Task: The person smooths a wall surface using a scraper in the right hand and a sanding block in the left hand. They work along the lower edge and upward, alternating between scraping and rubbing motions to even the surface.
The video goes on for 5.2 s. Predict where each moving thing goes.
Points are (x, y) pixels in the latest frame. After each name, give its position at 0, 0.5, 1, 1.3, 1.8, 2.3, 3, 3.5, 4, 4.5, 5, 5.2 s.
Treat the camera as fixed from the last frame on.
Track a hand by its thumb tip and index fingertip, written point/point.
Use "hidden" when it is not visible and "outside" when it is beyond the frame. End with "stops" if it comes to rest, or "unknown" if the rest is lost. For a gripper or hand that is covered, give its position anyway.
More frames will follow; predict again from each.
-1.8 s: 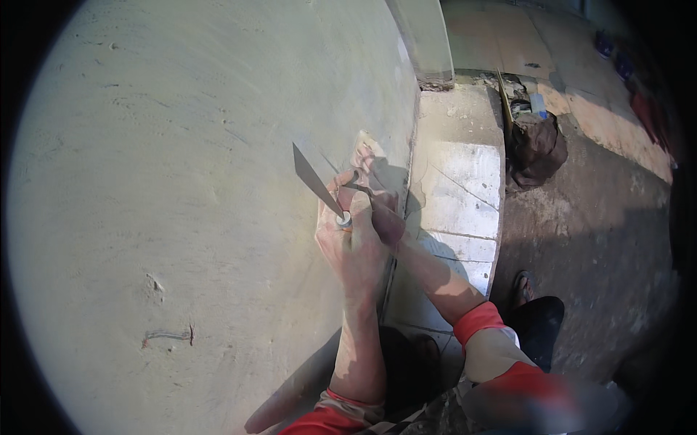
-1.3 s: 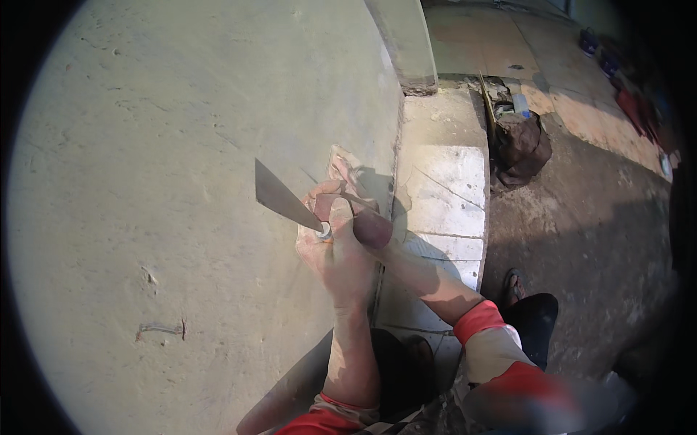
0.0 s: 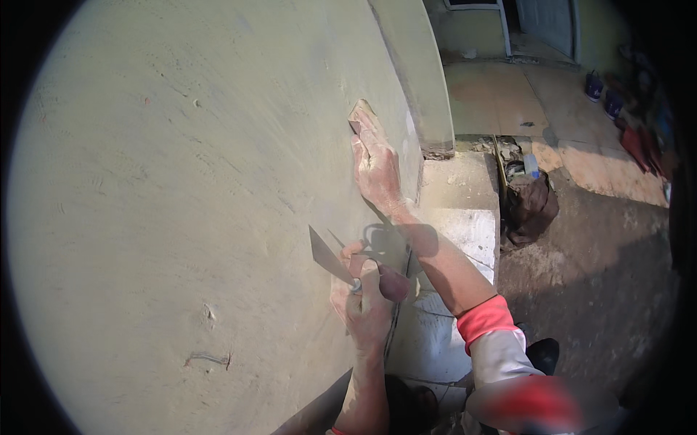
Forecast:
metal scraper with orange handle: (339, 269) (359, 256) (348, 258) (352, 258) (352, 258) (359, 256) (361, 258) (364, 260) (363, 265) (363, 262) (362, 272) (359, 271)
folded sandpaper piece: (358, 116) (369, 94) (360, 121) (357, 113) (355, 75) (347, 94) (365, 70) (338, 93) (334, 105) (337, 82) (339, 121) (337, 59)
reddish sandpaper roll: (383, 279) (400, 277) (394, 278) (394, 281) (395, 278) (395, 276) (399, 278) (397, 276) (397, 278) (401, 279) (397, 281) (394, 279)
left hand: (369, 268)/(371, 254) (383, 261)/(376, 241) (377, 260)/(373, 242) (374, 263)/(367, 245) (377, 261)/(383, 257) (379, 259)/(375, 243) (380, 260)/(374, 241) (380, 257)/(370, 238) (381, 261)/(373, 242) (382, 261)/(373, 240) (375, 261)/(369, 240) (372, 261)/(365, 240)
right hand: (355, 141)/(356, 118) (367, 116)/(366, 95) (359, 140)/(359, 117) (356, 133)/(355, 110) (356, 96)/(353, 74) (347, 111)/(346, 82) (363, 92)/(358, 71) (341, 120)/(335, 93) (334, 131)/(325, 101) (336, 112)/(329, 81) (329, 154)/(320, 119) (336, 83)/(335, 54)

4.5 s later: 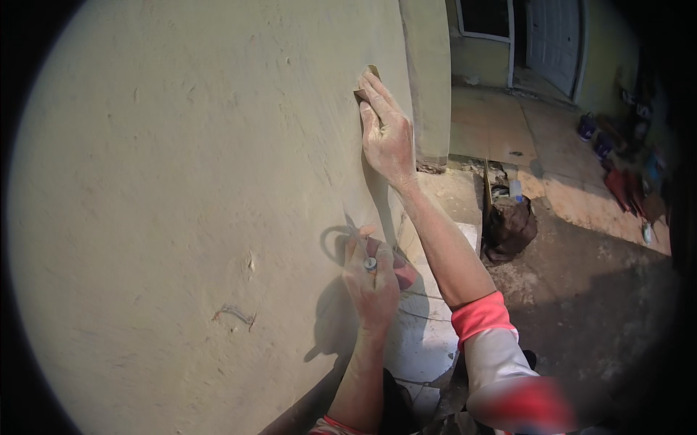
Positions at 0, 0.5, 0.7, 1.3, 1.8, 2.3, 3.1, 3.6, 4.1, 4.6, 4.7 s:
metal scraper with orange handle: (364, 250) (364, 258) (360, 257) (358, 259) (347, 253) (353, 248) (340, 249) (337, 252) (348, 244) (334, 254) (338, 251)
folded sandpaper piece: (366, 85) (366, 119) (369, 65) (376, 96) (369, 90) (387, 146) (400, 171) (393, 189) (400, 227) (396, 213) (386, 221)
reddish sandpaper roll: (397, 269) (396, 269) (392, 268) (392, 271) (389, 272) (390, 264) (386, 266) (382, 264) (391, 259) stops
left hand: (383, 250)/(375, 231) (377, 248)/(373, 230) (373, 249)/(368, 229) (371, 251)/(365, 228) (372, 256)/(382, 254) (377, 250)/(387, 248) (374, 249)/(375, 239) (369, 250)/(368, 240) (384, 248)/(387, 241) (375, 251)/(380, 248) (377, 247)/(381, 244)
right hand: (359, 111)/(359, 83) (351, 145)/(350, 113) (365, 86)/(368, 61) (371, 111)/(375, 90) (368, 106)/(372, 86) (381, 161)/(386, 144) (397, 179)/(401, 167) (390, 195)/(390, 192) (398, 232)/(401, 226) (389, 225)/(388, 224) (382, 234)/(382, 231)

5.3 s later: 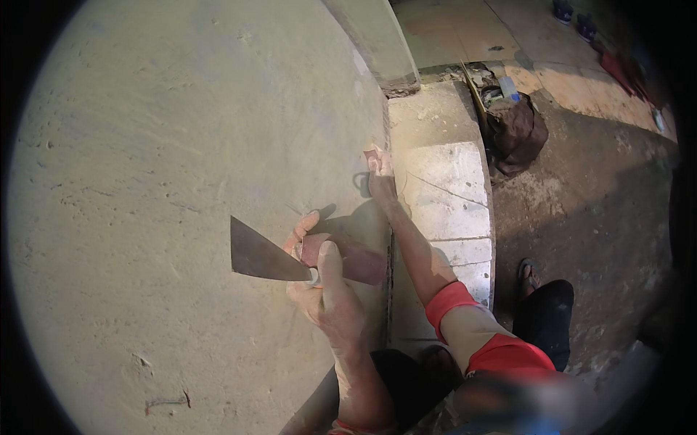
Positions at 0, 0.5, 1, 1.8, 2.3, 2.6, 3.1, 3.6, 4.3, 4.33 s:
metal scraper with orange handle: (277, 261) (317, 234) (345, 210) hidden hidden hidden hidden hidden hidden hidden
folded sandpaper piece: (372, 157) (364, 101) (338, 57) hidden hidden hidden hidden hidden hidden hidden
reddish sandpaper roll: (346, 260) (371, 237) (361, 201) hidden hidden hidden hidden hidden hidden hidden
left hand: (328, 244)/(321, 220) (356, 229)/(350, 209) (350, 205)/(338, 183) unknown
right hand: (370, 158)/(372, 152) (364, 109)/(364, 108) (338, 67)/(337, 62) unknown

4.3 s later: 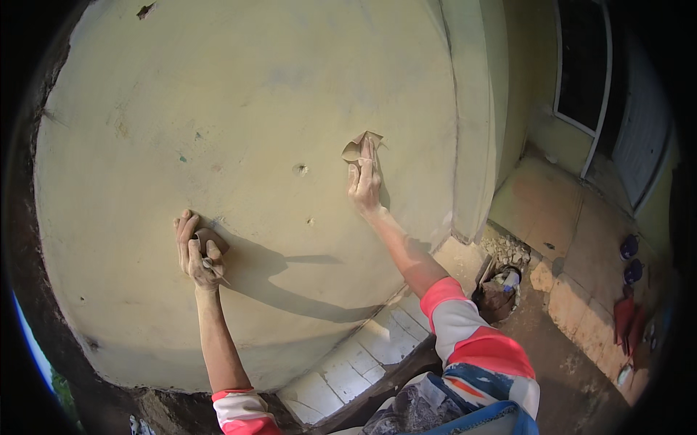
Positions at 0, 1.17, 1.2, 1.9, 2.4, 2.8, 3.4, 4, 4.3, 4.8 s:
metal scraper with orange handle: (211, 268) (291, 180) (291, 180) (287, 178) (288, 178) (290, 182) (301, 177) (305, 167) (283, 146) (285, 155)
folded sandpaper piece: (360, 147) (345, 20) (342, 16) (367, 48) (390, 11) outside outside outside (282, 88) (338, 132)
reddish sandpaper roll: (212, 241) (271, 160) (271, 160) (269, 159) (269, 158) (271, 163) (275, 158) (281, 150) (310, 151) (326, 185)
left hand: (205, 239)/(197, 226) (280, 155)/(268, 170) (278, 156)/(269, 170) (271, 156)/(272, 164) (278, 154)/(266, 160) (269, 161)/(270, 167) (272, 161)/(275, 167) (281, 151)/(280, 150) (296, 139)/(298, 127) (303, 171)/(301, 162)
right hand: (364, 155)/(375, 139) (340, 39)/(343, 33) (348, 29)/(351, 22) (373, 64)/(376, 61) (393, 19)/(398, 11) (399, 3)/outside outside (222, 7)/outside (299, 114)/(296, 108) (319, 145)/(315, 131)

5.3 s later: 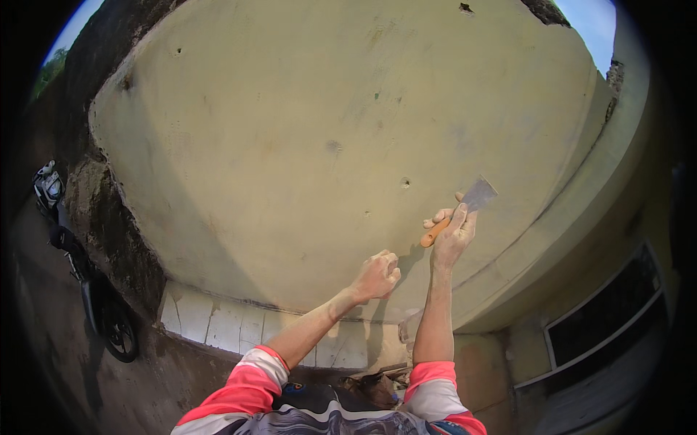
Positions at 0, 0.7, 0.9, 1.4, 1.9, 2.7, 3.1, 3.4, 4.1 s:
metal scraper with orange handle: (460, 211) (533, 69) (528, 71) (530, 60) (538, 59) (535, 54) (531, 55) (536, 49) (522, 57)
reddish sandpaper roll: (390, 268) (418, 111) (420, 110) (418, 110) (420, 111) (420, 110) (424, 116) (426, 117) (420, 114)
left hand: (397, 267)/(395, 260) (416, 112)/(415, 107) stops
right hand: (454, 207)/(451, 194) (530, 79)/(534, 71) (530, 77)/(532, 68) (531, 72)/(533, 64) (538, 73)/(540, 65) (538, 65)/(538, 59) (532, 67)/(533, 58) (534, 62)/(537, 55) (529, 65)/(529, 56)

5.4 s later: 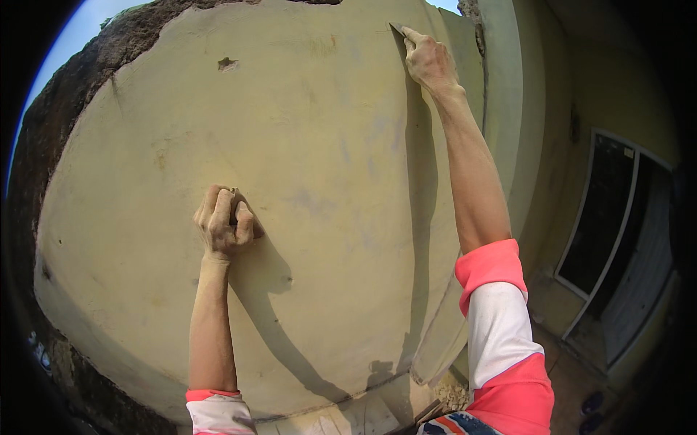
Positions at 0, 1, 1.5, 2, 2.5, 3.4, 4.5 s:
metal scraper with orange handle: (401, 33) (416, 34) (415, 30) (406, 31) (396, 38) (380, 40) (421, 5)
right hand: (409, 45)/(405, 36) (428, 46)/(420, 36) (429, 43)/(416, 33) (417, 40)/(408, 32) (410, 47)/(401, 37) (401, 49)/(395, 37) (426, 14)/(422, 5)

